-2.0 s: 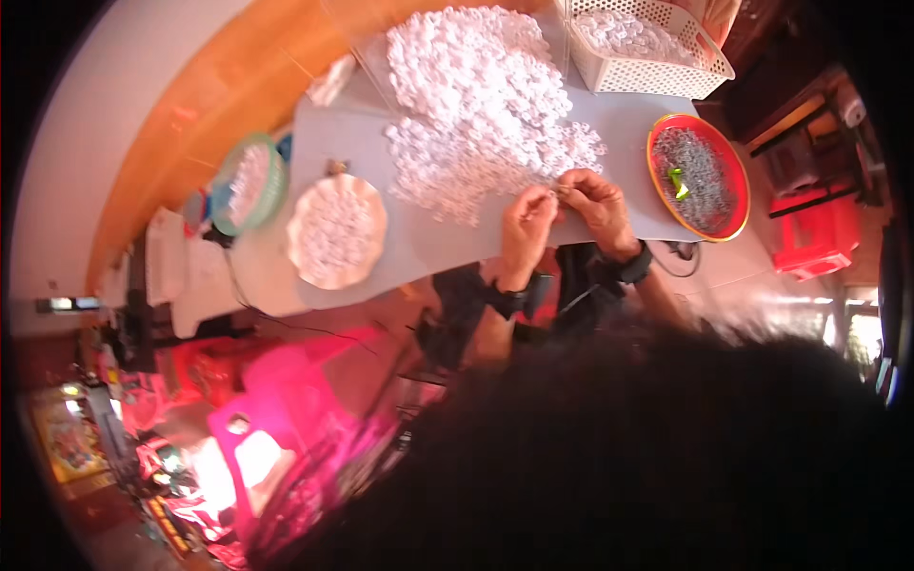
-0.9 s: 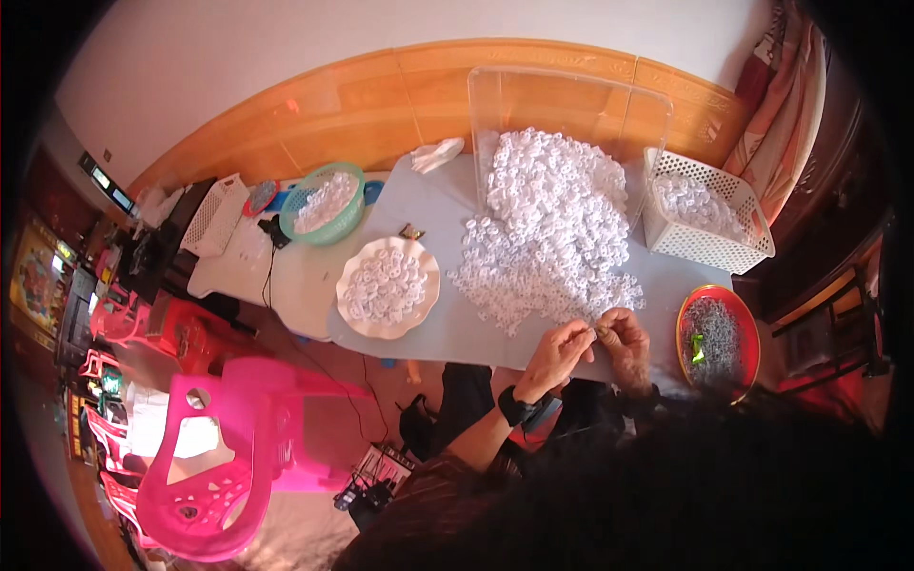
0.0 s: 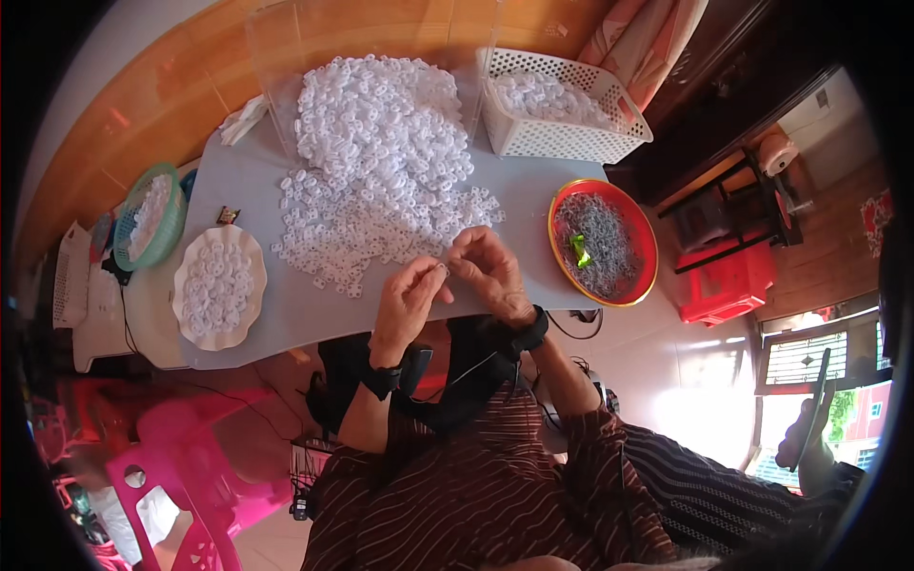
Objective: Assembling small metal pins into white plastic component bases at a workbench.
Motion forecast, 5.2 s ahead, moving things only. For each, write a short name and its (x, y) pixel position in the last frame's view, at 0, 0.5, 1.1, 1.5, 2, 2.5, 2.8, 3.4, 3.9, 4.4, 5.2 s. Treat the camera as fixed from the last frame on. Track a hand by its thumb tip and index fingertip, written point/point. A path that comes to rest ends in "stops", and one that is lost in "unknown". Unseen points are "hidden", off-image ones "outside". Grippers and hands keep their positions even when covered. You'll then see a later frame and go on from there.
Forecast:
left hand: (440, 268)/(444, 271) (443, 278)/(449, 280) (442, 282)/(450, 285) (452, 276)/(454, 276) (443, 276)/(451, 278) (443, 272)/(447, 272) (443, 277)/(450, 278) (437, 275)/(443, 268) (407, 259)/(399, 246) (403, 252)/(400, 240) (435, 277)/(436, 260)
right hand: (454, 261)/(458, 249) (456, 270)/(461, 254) (455, 273)/(451, 273) (455, 264)/(455, 270) (456, 266)/(451, 269) (455, 259)/(451, 268) (453, 265)/(449, 269) (450, 270)/(447, 271) (450, 264)/(445, 263) (445, 270)/(441, 266) (464, 259)/(456, 259)

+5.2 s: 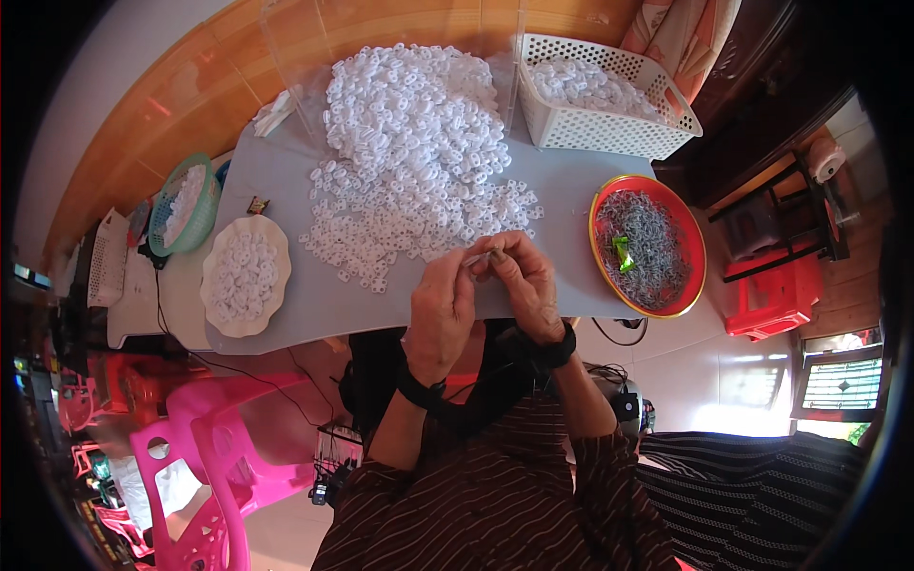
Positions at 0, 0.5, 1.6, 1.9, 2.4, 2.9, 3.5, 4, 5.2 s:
left hand: (465, 271)/(466, 252) (455, 264)/(465, 266) (459, 256)/(464, 261) (464, 256)/(468, 259) (462, 251)/(470, 252) (461, 246)/(464, 249) (457, 253)/(461, 254) (461, 258)/(458, 270) (462, 262)/(461, 275)
right hand: (496, 252)/(487, 251) (488, 260)/(479, 256) (481, 268)/(479, 241) (480, 270)/(476, 244) (481, 265)/(478, 242) (484, 260)/(482, 241) (466, 280)/(471, 242) (466, 279)/(473, 256) (467, 281)/(473, 266)

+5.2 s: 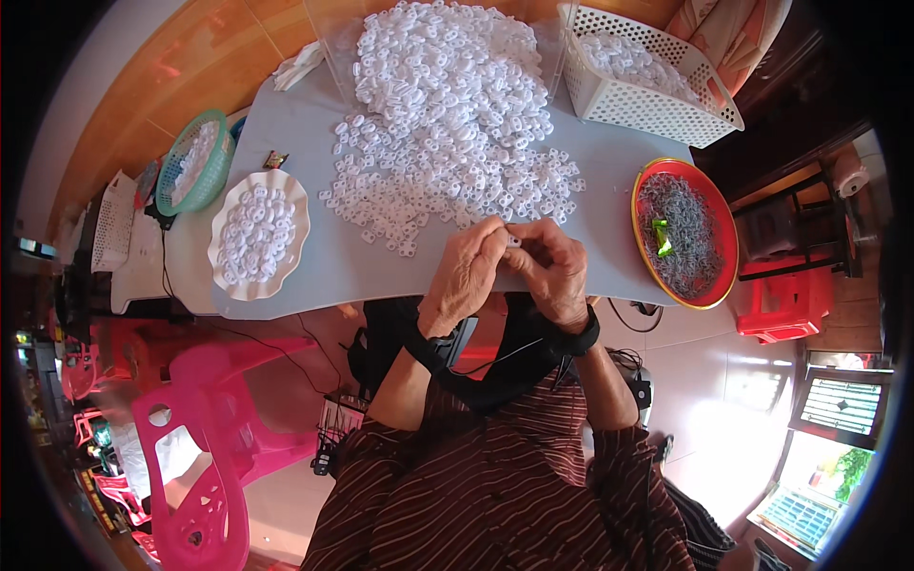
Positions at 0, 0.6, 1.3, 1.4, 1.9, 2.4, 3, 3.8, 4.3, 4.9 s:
left hand: (501, 229)/(498, 242) (489, 207)/(511, 215) (472, 209)/(482, 210) (473, 212)/(481, 212) (481, 220)/(483, 217) (485, 225)/(491, 223) (489, 225)/(494, 220) (489, 212)/(487, 205) stops
right hand: (504, 250)/(511, 234) (567, 149)/(550, 144) (508, 147)/(499, 137) (497, 147)/(489, 136) (510, 147)/(503, 146) (504, 132)/(501, 131) (499, 137)/(501, 137) (511, 204)/(502, 191) (518, 203)/(508, 197) (500, 206)/(493, 209)

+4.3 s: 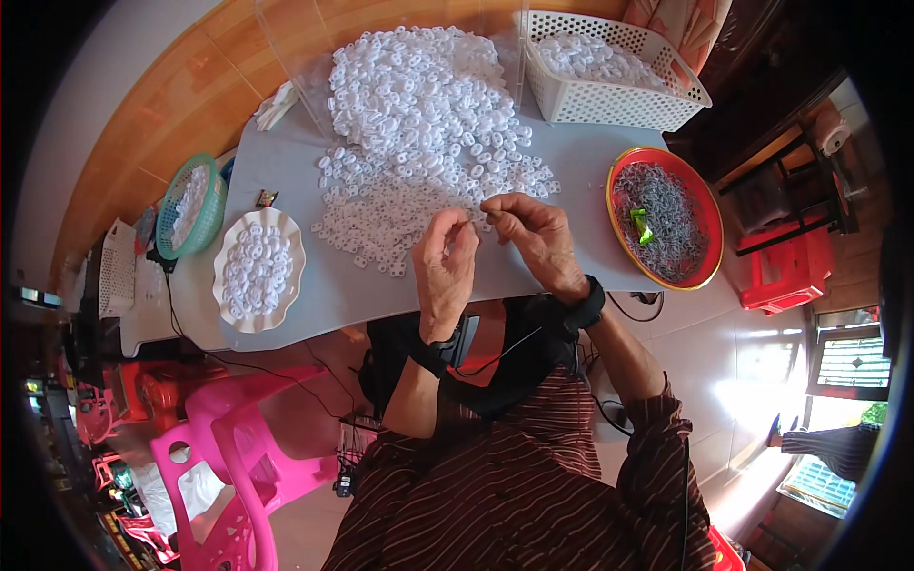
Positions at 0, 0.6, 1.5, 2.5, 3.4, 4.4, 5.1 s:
small white plastic base: (470, 221) (466, 224) (478, 231) (484, 231) (481, 231) (486, 239) (491, 236)
bunch of small metal pins: hidden hidden hidden hidden (489, 232) (501, 218) (496, 220)
left hand: (467, 227)/(467, 219) (464, 228)/(470, 224) (477, 236)/(477, 230) (481, 235)/(483, 229) (478, 236)/(483, 231) (480, 240)/(486, 238) (487, 240)/(491, 235)
right hand: (495, 214)/(485, 209) (478, 219)/(473, 222) (625, 189)/(617, 185) (626, 182)/(631, 177) (495, 235)/(488, 227) (508, 218)/(499, 217) (506, 219)/(499, 216)

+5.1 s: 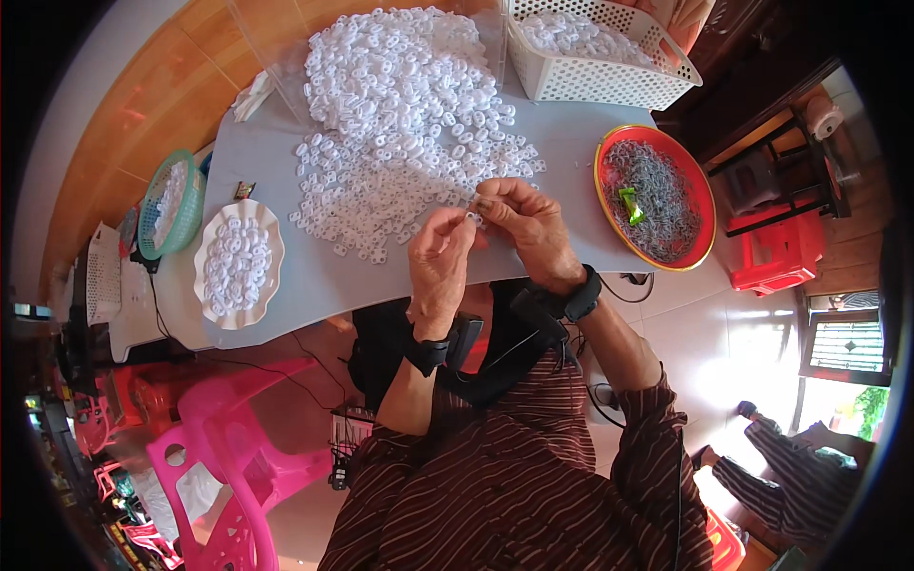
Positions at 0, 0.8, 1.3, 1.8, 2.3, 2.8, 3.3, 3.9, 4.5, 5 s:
right hand: (489, 200)/(481, 197) (489, 211)/(479, 197) (488, 209)/(479, 210) (489, 205)/(486, 203) (490, 206)/(486, 204) (489, 211)/(489, 190) (487, 207)/(482, 212) stops

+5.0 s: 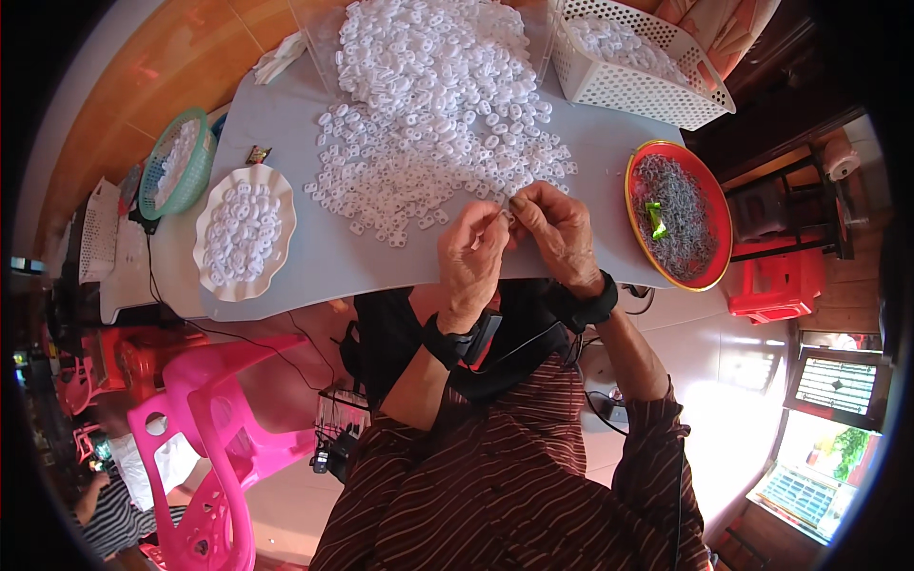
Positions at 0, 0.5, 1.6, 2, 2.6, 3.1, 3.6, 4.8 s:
bunch of small metal pins: (514, 201) (524, 191) (504, 171) (463, 114) (436, 97) (418, 149) (440, 169) (475, 204)
white oval plastic cap: hidden hidden hidden hidden hidden hidden (434, 179) (458, 191)
left hand: (504, 219)/(503, 215) (504, 218)/(503, 215) (418, 224)/(415, 214) (453, 217)/(452, 209) (427, 194)/(429, 188) (404, 195)/(399, 183) (435, 187)/(435, 181) (436, 192)/(455, 198)
right hand: (517, 203)/(512, 212) (526, 193)/(512, 206) (511, 168)/(502, 172) (468, 113)/(464, 118) (442, 92)/(440, 99) (420, 144)/(421, 150) (445, 168)/(442, 175) (480, 205)/(468, 189)

